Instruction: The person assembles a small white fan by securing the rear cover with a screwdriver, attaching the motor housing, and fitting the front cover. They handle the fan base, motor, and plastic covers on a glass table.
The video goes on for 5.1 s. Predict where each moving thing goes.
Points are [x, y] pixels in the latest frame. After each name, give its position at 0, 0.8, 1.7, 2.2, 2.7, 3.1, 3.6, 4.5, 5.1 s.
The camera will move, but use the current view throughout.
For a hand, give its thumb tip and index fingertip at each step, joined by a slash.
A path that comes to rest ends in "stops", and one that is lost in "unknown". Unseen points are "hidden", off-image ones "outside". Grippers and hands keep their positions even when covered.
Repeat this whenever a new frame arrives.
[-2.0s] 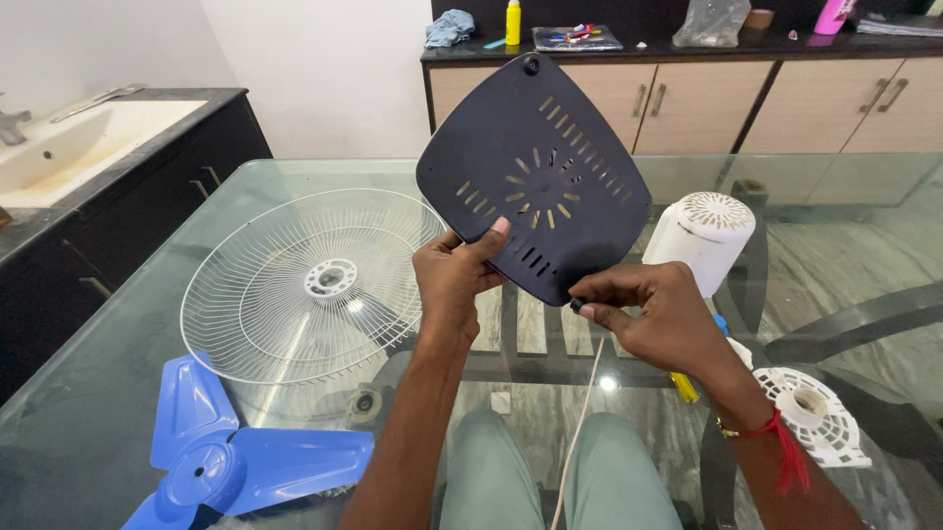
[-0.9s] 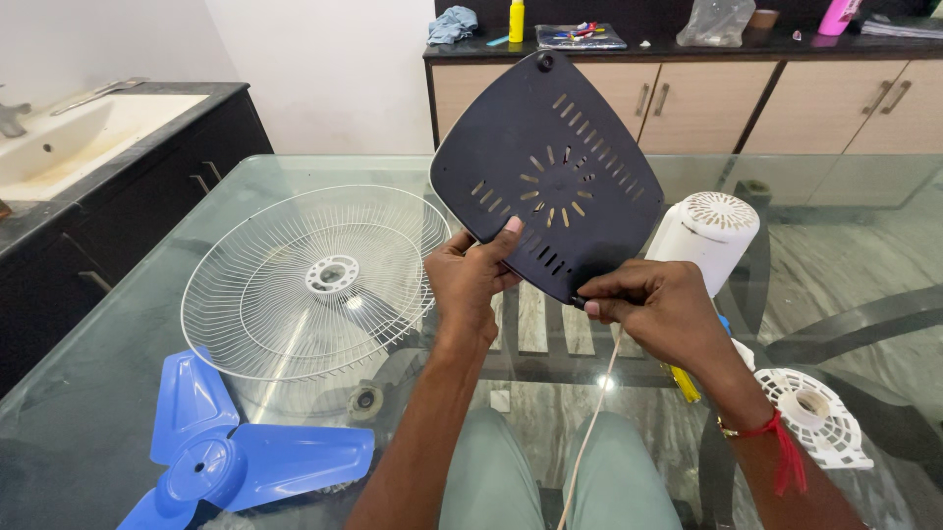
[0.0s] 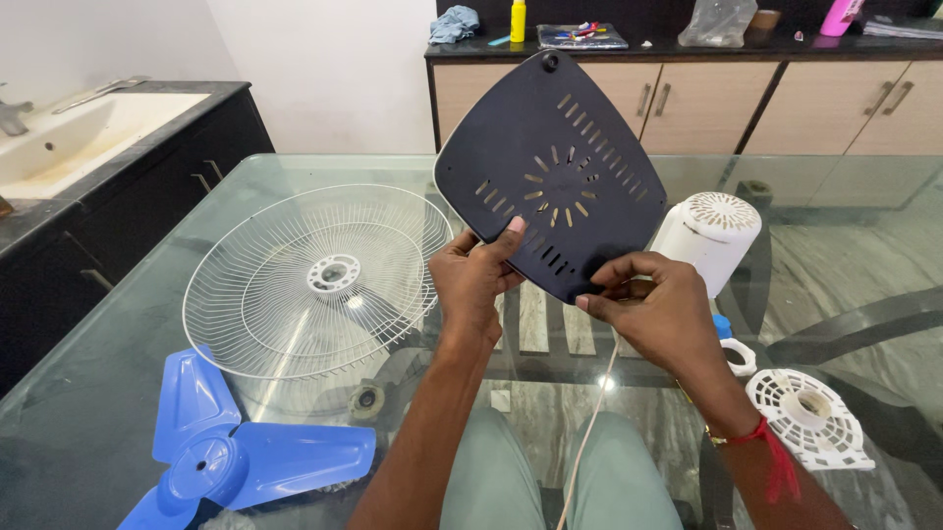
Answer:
table fan body with black base plate: [550, 177] [555, 157] [531, 147] stops
yellow-handled screwdriver: [684, 379] [684, 379] [684, 379] [676, 362] [714, 231] [729, 204] [681, 220] [622, 272] [614, 274]
small black rubber foot: [584, 293] [569, 276] [554, 268] stops
left hand: [519, 224]/[514, 224] [558, 264]/[514, 214] [547, 259]/[512, 216] [541, 253]/[503, 220] stops
right hand: [580, 301]/[594, 283] [574, 286]/[592, 281] [658, 302]/[678, 285] [683, 376]/[689, 367] [713, 248]/[720, 221] [730, 221]/[749, 197] [690, 219]/[683, 201] [613, 278]/[627, 258] [603, 281]/[616, 262]

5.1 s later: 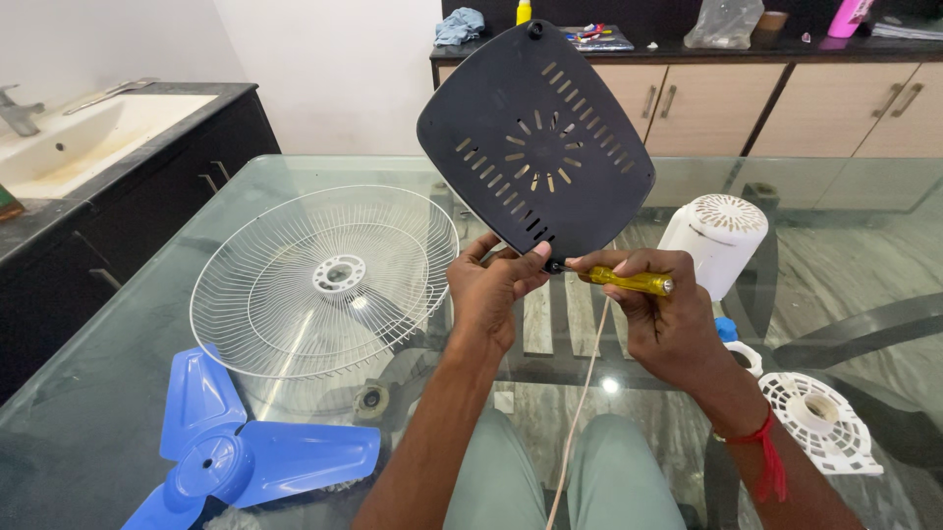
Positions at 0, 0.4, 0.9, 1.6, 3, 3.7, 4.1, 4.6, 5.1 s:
table fan body with black base plate: [536, 144] [552, 149] stops
right hand: [608, 284]/[621, 265] [604, 290]/[640, 267] [610, 296]/[647, 259] [603, 301]/[646, 284] [608, 300]/[654, 278] [606, 296]/[665, 273] [597, 305]/[641, 280] [604, 305]/[643, 286] [606, 300]/[639, 280]

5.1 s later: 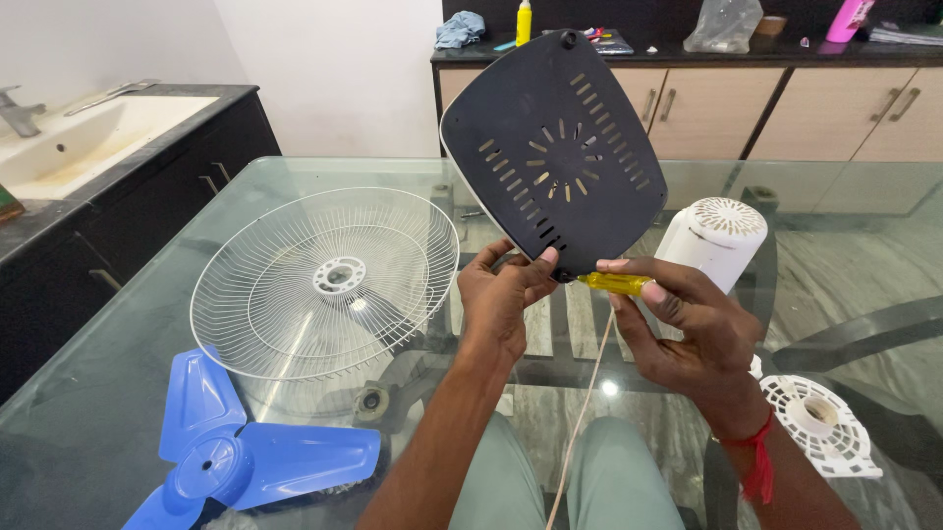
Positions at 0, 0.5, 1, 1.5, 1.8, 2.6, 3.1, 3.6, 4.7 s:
right hand: [608, 303]/[641, 283] [598, 311]/[633, 289] [615, 303]/[642, 277] [619, 297]/[664, 272] [614, 299]/[650, 274] [611, 304]/[655, 270] [605, 305]/[646, 271] [607, 298]/[653, 273] [616, 295]/[636, 268]

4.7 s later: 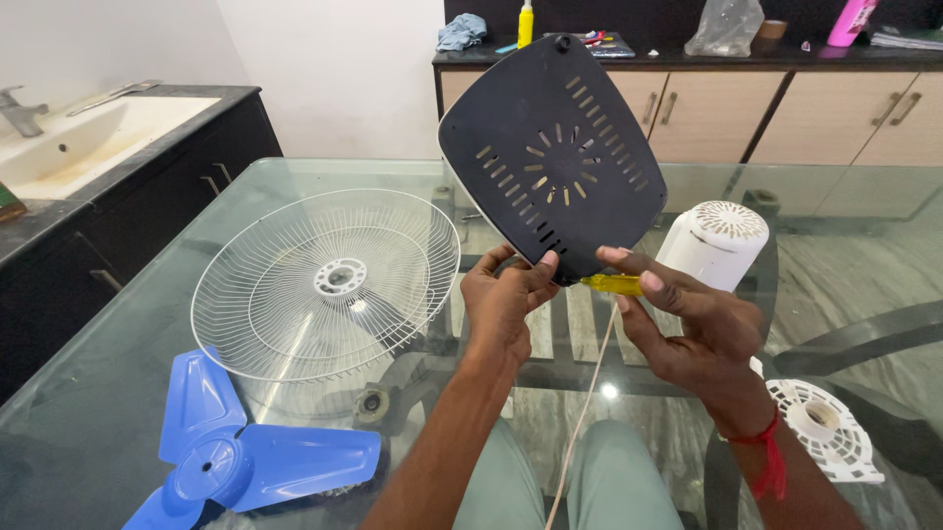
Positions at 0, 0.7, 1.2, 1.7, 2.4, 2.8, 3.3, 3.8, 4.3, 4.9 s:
right hand: [619, 299]/[639, 273] [614, 305]/[634, 275] [622, 309]/[654, 274] [611, 310]/[643, 290] [605, 316]/[639, 285] [611, 297]/[651, 278] [615, 308]/[645, 281] [622, 299]/[641, 277] [613, 287]/[628, 265] [617, 295]/[621, 284]

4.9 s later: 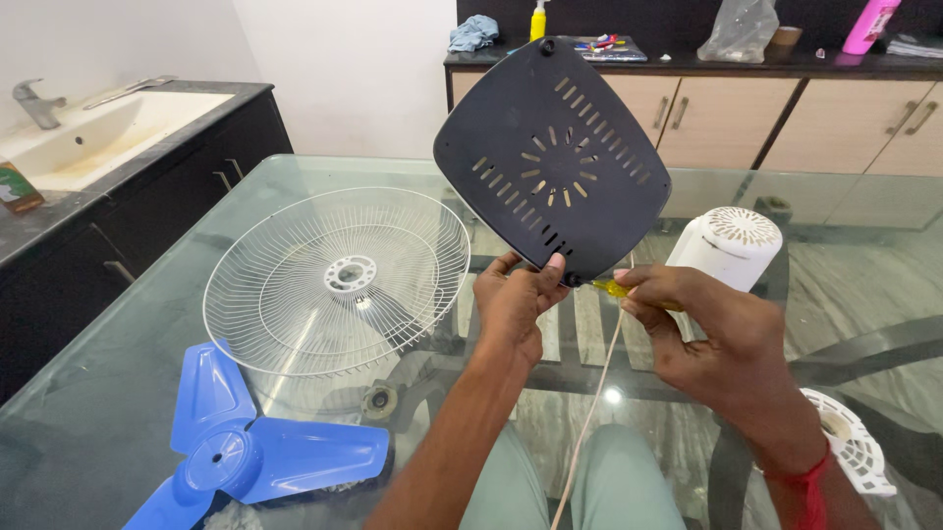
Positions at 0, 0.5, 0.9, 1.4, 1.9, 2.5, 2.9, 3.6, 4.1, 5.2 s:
table fan body with black base plate: [553, 162] [549, 161] [543, 169] [547, 171] [548, 170] [548, 170] [549, 170] [545, 172] [550, 174] [597, 188]
yellow-handled screwdriver: [619, 290] [605, 286] [601, 291] [607, 296] [609, 290] [608, 298] [602, 299] [604, 297] [603, 299] [722, 242]
small black rubber foot: [573, 280] [574, 279] [572, 285] [577, 286] [581, 287] [579, 287] [577, 287] [578, 287] [585, 289] [563, 297]
right hand: [633, 304]/[639, 293] [657, 309]/[605, 269] [632, 315]/[615, 287] [613, 315]/[648, 315] [633, 312]/[621, 290] [611, 317]/[622, 299] [601, 313]/[640, 326] [607, 314]/[642, 318] [605, 305]/[646, 338] [668, 235]/[699, 242]

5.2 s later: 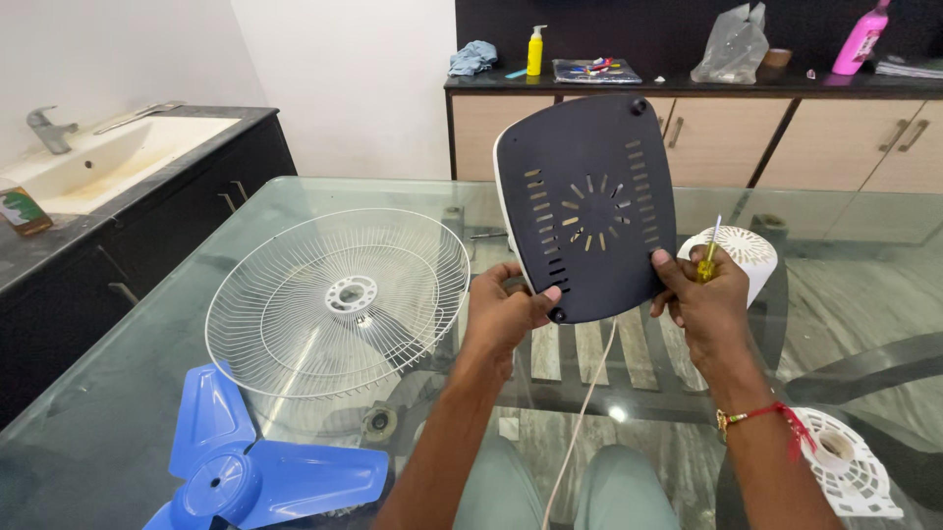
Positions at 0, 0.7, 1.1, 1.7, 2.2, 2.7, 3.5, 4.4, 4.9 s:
table fan body with black base plate: [586, 209] [575, 256] [572, 295] [558, 310] [560, 321] [549, 322] [550, 319] [549, 320] [485, 352]
yellow-handled screwdriver: [709, 259] [654, 298] [632, 331] [621, 343] [625, 353] [744, 317] [803, 363] [823, 375] [823, 375]
small black rubber foot: [557, 315] [509, 348] [501, 379] [501, 389] [506, 395] [508, 399] [509, 395] [508, 395] [441, 417]
left hand: [555, 290]/[537, 269] [517, 330]/[519, 281] [502, 360]/[500, 329] [490, 361]/[489, 331] [496, 362]/[488, 328] [510, 315]/[489, 268] [494, 260]/[486, 252] [507, 318]/[506, 270] [426, 340]/[446, 288]
right hand: [657, 253]/[687, 260] [620, 323]/[628, 289] [612, 356]/[611, 317] [601, 367]/[614, 334] [610, 377]/[609, 341] [749, 333]/[742, 326] [806, 376]/[811, 360] [633, 332]/[631, 271] [617, 315]/[610, 292]

